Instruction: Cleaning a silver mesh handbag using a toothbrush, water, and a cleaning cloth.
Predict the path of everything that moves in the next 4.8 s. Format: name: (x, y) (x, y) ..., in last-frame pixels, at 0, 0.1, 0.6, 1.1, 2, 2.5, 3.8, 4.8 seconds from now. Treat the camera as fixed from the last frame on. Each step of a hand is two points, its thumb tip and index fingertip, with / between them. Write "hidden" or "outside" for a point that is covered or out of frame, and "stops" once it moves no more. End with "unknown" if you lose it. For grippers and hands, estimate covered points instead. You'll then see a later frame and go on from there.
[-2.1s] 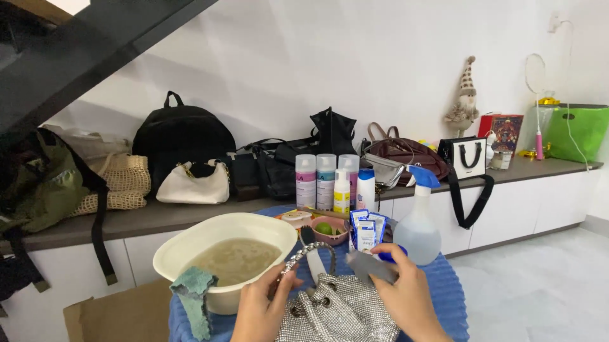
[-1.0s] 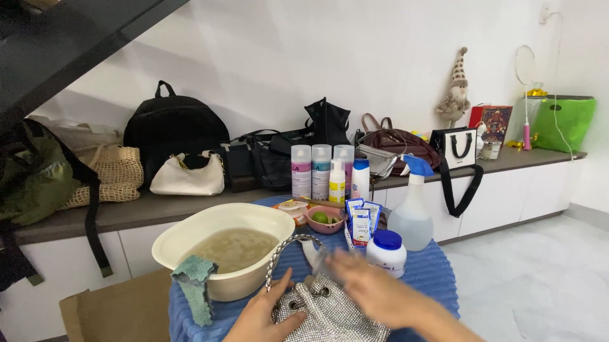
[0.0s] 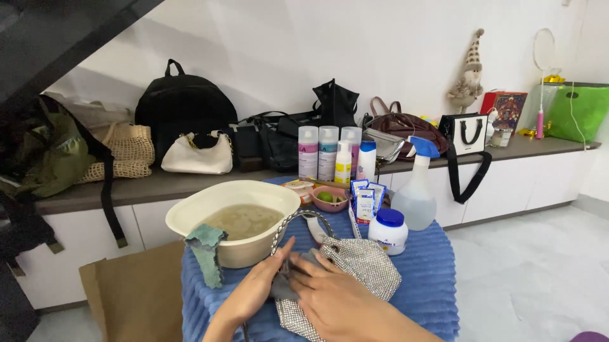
silver mesh handbag: (350, 277) (351, 278) (339, 278) (346, 276) (346, 276) (342, 281) (328, 260) (334, 274)
gray cleaning cloth: (290, 277) (294, 291) (398, 296) (437, 232) (432, 239) (448, 242) stops
left hand: (279, 253)/(294, 244) (279, 255)/(292, 242) (291, 270)/(302, 267) (289, 277)/(301, 268) (291, 279)/(302, 266) (284, 278)/(281, 239) (292, 214)/(294, 197) (322, 296)/(320, 292)
right hand: (300, 307)/(291, 284) (308, 319)/(293, 296) (417, 296)/(405, 292) (430, 232)/(424, 227) (433, 244)/(423, 235) (352, 239)/(349, 222) (345, 237)/(354, 227) (369, 265)/(355, 237)

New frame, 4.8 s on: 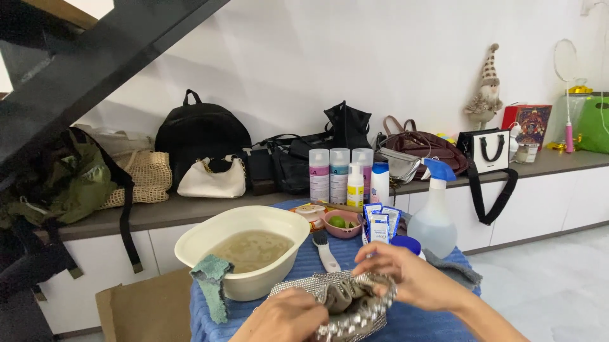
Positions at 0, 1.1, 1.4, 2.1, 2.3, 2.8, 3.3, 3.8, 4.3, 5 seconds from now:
silver mesh handbag: (335, 306) (312, 326) (319, 314) (361, 311) (355, 314) (346, 321) (353, 324) (354, 313) (339, 316) (342, 307)
left hand: (322, 331)/(319, 326) (289, 266)/(293, 257) (309, 282)/(282, 245) (336, 299)/(312, 291) (338, 298)/(308, 293) (311, 295)/(298, 288) (304, 321)/(283, 335) (285, 303)/(293, 280) (280, 320)/(289, 278) (292, 286)/(293, 262)
right hand: (374, 296)/(359, 264) (335, 339)/(330, 300) (333, 282)/(344, 277) (361, 264)/(389, 279) (363, 266)/(388, 281) (360, 278)/(357, 264) (359, 287)/(386, 307) (379, 283)/(366, 265) (356, 286)/(344, 263) (358, 283)/(363, 260)

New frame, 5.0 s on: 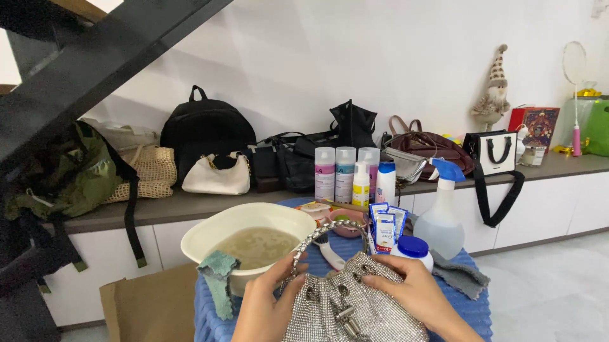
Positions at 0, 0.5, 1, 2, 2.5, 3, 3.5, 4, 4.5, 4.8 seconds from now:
silver mesh handbag: (350, 306) (350, 301) (350, 302) (341, 305) (332, 311) (326, 318) (326, 319) (344, 314) (354, 301) (354, 299)
pink and white toothbrush: (367, 243) (367, 243) (367, 243) (346, 249) (351, 251) (339, 258) (332, 267) (368, 230) (300, 219) (278, 232)
left hand: (300, 285)/(301, 260) (303, 290)/(303, 275) (316, 301)/(303, 286) (291, 280)/(301, 285) (292, 279)/(301, 287) (292, 282)/(299, 286) (291, 284)/(297, 287) (292, 283)/(299, 287) (295, 288)/(301, 292) (295, 287)/(300, 290)
right hand: (366, 282)/(370, 260) (362, 280)/(361, 265) (383, 239)/(378, 235) (371, 268)/(352, 244) (377, 287)/(359, 254) (373, 294)/(349, 256) (367, 298)/(341, 263) (389, 259)/(377, 233) (313, 221)/(315, 216) (291, 228)/(291, 226)

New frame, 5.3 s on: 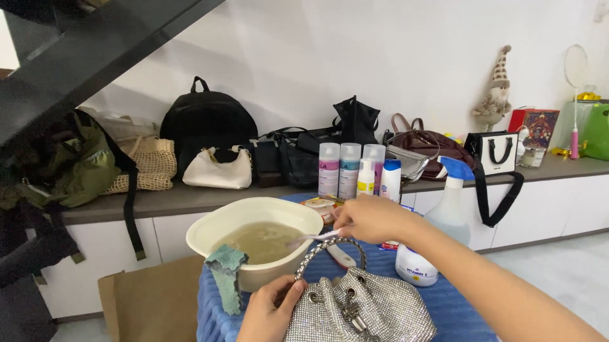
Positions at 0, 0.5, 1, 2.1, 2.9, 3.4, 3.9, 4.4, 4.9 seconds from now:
silver mesh handbag: (356, 308) (362, 312) (347, 314) (342, 322) (339, 321) (363, 309) (362, 313) (361, 311) (349, 321)
pink and white toothbrush: (324, 236) (358, 224) (365, 253) (349, 262) (331, 279) (331, 310) (328, 315) (328, 311) (347, 274)
left hand: (299, 288)/(304, 290) (304, 289)/(308, 291) (298, 287)/(303, 291) (301, 294)/(305, 293) (300, 296)/(300, 293) (291, 314)/(299, 304) (283, 297)/(298, 283) (277, 309)/(303, 283) (282, 308)/(305, 286)
right hand: (339, 223)/(336, 224) (382, 242)/(369, 225) (395, 288)/(380, 261) (375, 304)/(360, 273) (370, 326)/(346, 281) outside/(339, 309) outside/(338, 311) outside/(339, 306) (390, 324)/(362, 275)

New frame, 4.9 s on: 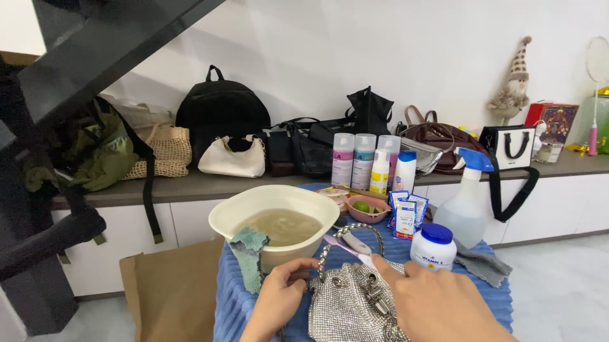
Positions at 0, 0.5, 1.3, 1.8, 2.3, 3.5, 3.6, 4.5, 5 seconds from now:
pink and white toothbrush: (362, 256) (353, 278) (362, 247) (375, 246) (382, 247) (396, 257) (399, 259) (403, 275) (415, 272)
left hand: (297, 288)/(319, 269) (319, 281)/(317, 269) (321, 281)/(314, 271) (313, 287)/(308, 279) stops
right hand: (403, 304)/(376, 259) (400, 304)/(369, 272) (398, 275)/(380, 251) (406, 278)/(387, 254) (406, 283)/(385, 257) (421, 290)/(408, 270) (421, 289)/(407, 269) (417, 285)/(404, 276) (428, 278)/(418, 283)

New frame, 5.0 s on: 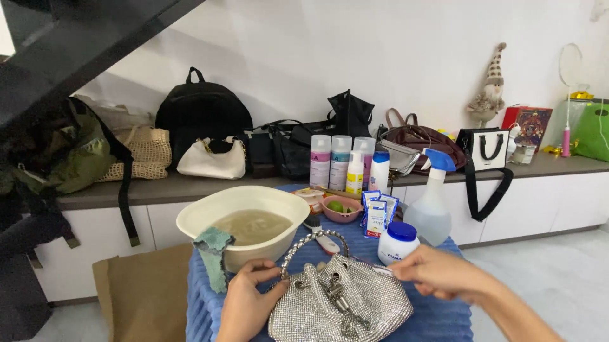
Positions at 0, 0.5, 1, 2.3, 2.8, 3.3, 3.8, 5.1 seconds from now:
silver mesh handbag: (338, 301) (341, 299) (342, 298) (347, 295) (347, 291) (348, 295) (348, 294) (342, 291)
pink and white toothbrush: (383, 271) (368, 230) (346, 226) (332, 225) (326, 233) (312, 241) (313, 230) (344, 221)
right hand: (394, 276)/(386, 282) (405, 238)/(390, 227) (363, 230)/(360, 223) (346, 223)/(344, 219) (341, 228)/(340, 224) (327, 231)/(328, 227) (324, 228)/(325, 220) (358, 220)/(354, 216)

